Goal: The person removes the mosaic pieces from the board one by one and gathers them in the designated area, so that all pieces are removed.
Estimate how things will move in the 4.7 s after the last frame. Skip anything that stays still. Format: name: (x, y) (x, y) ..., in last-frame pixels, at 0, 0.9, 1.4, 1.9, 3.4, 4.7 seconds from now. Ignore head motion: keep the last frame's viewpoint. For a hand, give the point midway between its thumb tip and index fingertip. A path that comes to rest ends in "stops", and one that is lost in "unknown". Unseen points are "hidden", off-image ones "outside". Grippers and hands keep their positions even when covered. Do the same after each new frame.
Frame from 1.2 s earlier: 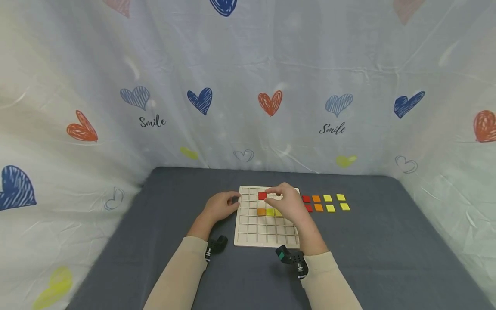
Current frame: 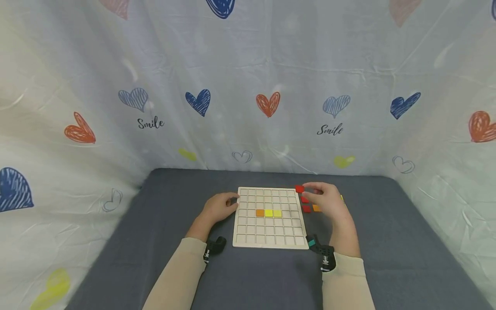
red square mosaic tile: (299, 189) (313, 210) (310, 219) stops
right hand: (301, 189) (315, 210) (312, 220) (312, 212) (267, 198) (259, 213)

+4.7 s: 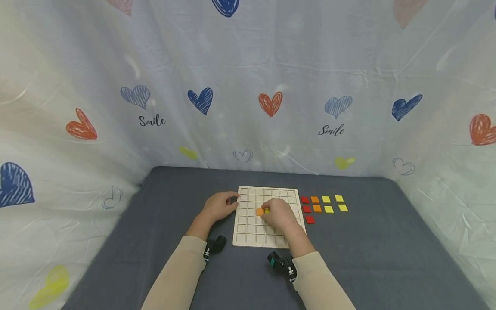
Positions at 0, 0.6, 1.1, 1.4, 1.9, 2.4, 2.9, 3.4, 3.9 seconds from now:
orange square mosaic tile: (260, 212) (260, 210) (262, 199) (266, 194) (283, 189) (307, 187) (326, 194) (322, 212) (320, 218)
right hand: (260, 212) (259, 210) (261, 200) (267, 195) (284, 190) (308, 188) (327, 195) (323, 213) (321, 219)

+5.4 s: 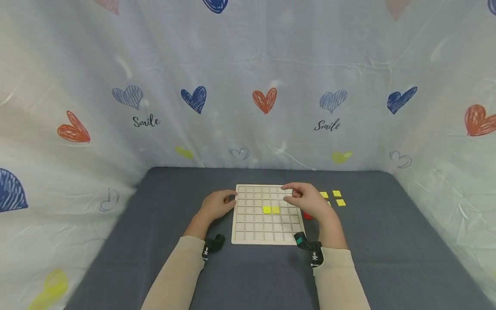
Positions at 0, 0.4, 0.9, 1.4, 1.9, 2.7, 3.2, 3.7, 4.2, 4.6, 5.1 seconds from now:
bright yellow square mosaic tile: (267, 209) (267, 209) (267, 210) (266, 208) (267, 199) (292, 186) (314, 185) (333, 196) (331, 211) stops
right hand: (281, 194) (269, 207) (267, 212) (266, 208) (268, 198) (294, 186) (316, 186) (336, 197) (334, 212) (333, 214) (333, 209)

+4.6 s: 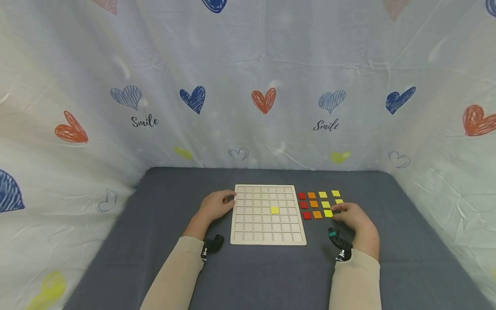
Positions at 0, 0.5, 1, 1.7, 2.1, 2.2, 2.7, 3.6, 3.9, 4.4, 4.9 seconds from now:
pale yellow square mosaic tile: (274, 210) (274, 210) (274, 210) (274, 210) (274, 210) (275, 210) (275, 210) (277, 202) (287, 197) (308, 193) (332, 198)
right hand: (332, 214) (332, 209) (316, 195) (286, 200) (277, 210) (277, 211) (276, 211) (278, 202) (287, 197) (310, 194) (333, 200)

